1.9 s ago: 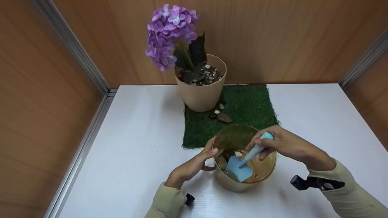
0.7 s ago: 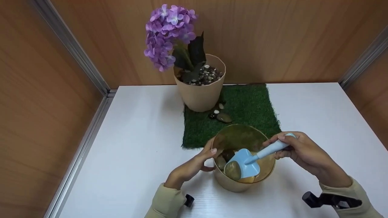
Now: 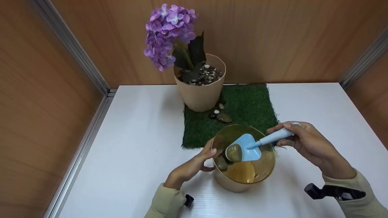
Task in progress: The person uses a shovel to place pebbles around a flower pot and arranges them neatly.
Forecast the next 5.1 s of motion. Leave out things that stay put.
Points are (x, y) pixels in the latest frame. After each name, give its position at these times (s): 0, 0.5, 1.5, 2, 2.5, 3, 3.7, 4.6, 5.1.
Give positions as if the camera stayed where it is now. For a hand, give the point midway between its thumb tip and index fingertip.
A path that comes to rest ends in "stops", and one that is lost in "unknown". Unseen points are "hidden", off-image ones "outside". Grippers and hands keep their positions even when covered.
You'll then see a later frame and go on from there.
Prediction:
light blue toy shovel: (258, 144) (262, 127) (258, 107) (252, 107) (249, 105) (255, 101) (272, 110) (240, 147) (233, 153)
olive-brown oval pebble: (234, 153) (236, 132) (238, 104) (234, 103) (230, 104) stops
right hand: (276, 128) (282, 114) (272, 100) (261, 102) (257, 102) (265, 100) (296, 101) (239, 146) (230, 154)

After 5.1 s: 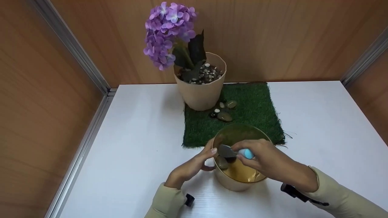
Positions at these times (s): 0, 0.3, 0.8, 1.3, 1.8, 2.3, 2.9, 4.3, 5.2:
light blue toy shovel: (234, 152) (233, 156) (238, 157) (243, 162) (243, 162) (243, 163) (248, 163) (255, 159) (266, 131)
grey-green veined pebble: (222, 163) (222, 163) (226, 172) hidden hidden hidden (237, 180) (236, 174) (240, 141)
right hand: (231, 154) (228, 158) (234, 155) (237, 156) (238, 157) (238, 155) (246, 150) (267, 138) (284, 115)

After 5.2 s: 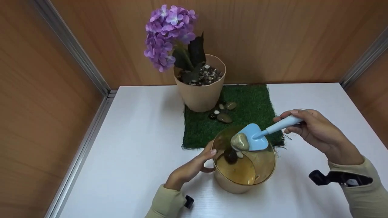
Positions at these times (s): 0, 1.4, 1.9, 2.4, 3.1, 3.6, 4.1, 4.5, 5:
light blue toy shovel: (265, 133) (254, 99) (248, 98) (251, 95) (269, 102) (274, 120) (258, 139) (248, 145) (241, 149)
grey-green veined pebble: (239, 142) (236, 95) (231, 95) stops
right hand: (283, 116) (265, 93) (255, 94) (257, 93) (289, 101) (301, 116) (273, 134) (247, 148) (242, 156)

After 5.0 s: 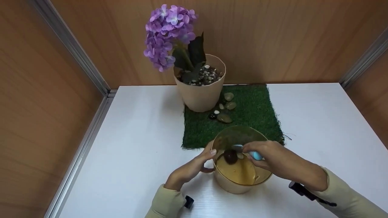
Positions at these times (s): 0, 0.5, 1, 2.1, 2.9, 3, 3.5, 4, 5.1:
light blue toy shovel: (241, 150) (249, 162) (249, 169) (248, 167) (244, 168) (245, 168) (248, 165) (252, 162) (265, 123)
small white pebble: (240, 156) (243, 172) hidden hidden hidden hidden hidden (237, 182) (239, 134)
right hand: (242, 156) (247, 164) (245, 168) (241, 160) (239, 164) (239, 164) (246, 151) (258, 144) (285, 109)

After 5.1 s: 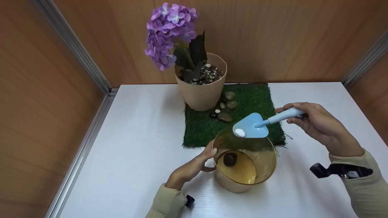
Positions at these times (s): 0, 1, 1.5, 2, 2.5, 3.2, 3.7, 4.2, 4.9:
light blue toy shovel: (266, 122) (256, 110) (255, 109) (273, 111) (261, 132) (245, 146) (243, 151) (243, 161) (242, 162)
small white pebble: (239, 133) (236, 109) stops
dark brown round pebble: (230, 159) (230, 159) (230, 159) (230, 159) (230, 159) (230, 159) (229, 162) (229, 177) (232, 180)
right hand: (286, 108) (267, 105) (263, 108) (296, 105) (280, 123) (244, 147) (239, 152) (240, 156) (239, 156)

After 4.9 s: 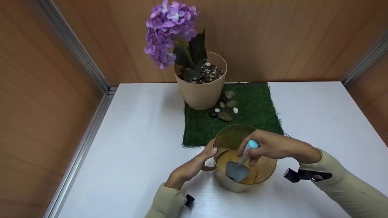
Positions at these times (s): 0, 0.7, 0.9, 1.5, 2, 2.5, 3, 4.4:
light blue toy shovel: (242, 161) (243, 164) (243, 163) (244, 161) (249, 158) (252, 155) (253, 154) (268, 110)
dark brown round pebble: (232, 179) (235, 180) (235, 180) (232, 178) (232, 176) (232, 172) (231, 169) (243, 113)
right hand: (239, 155) (238, 156) (238, 152) (245, 144) (255, 140) (263, 136) (265, 134) (288, 97)

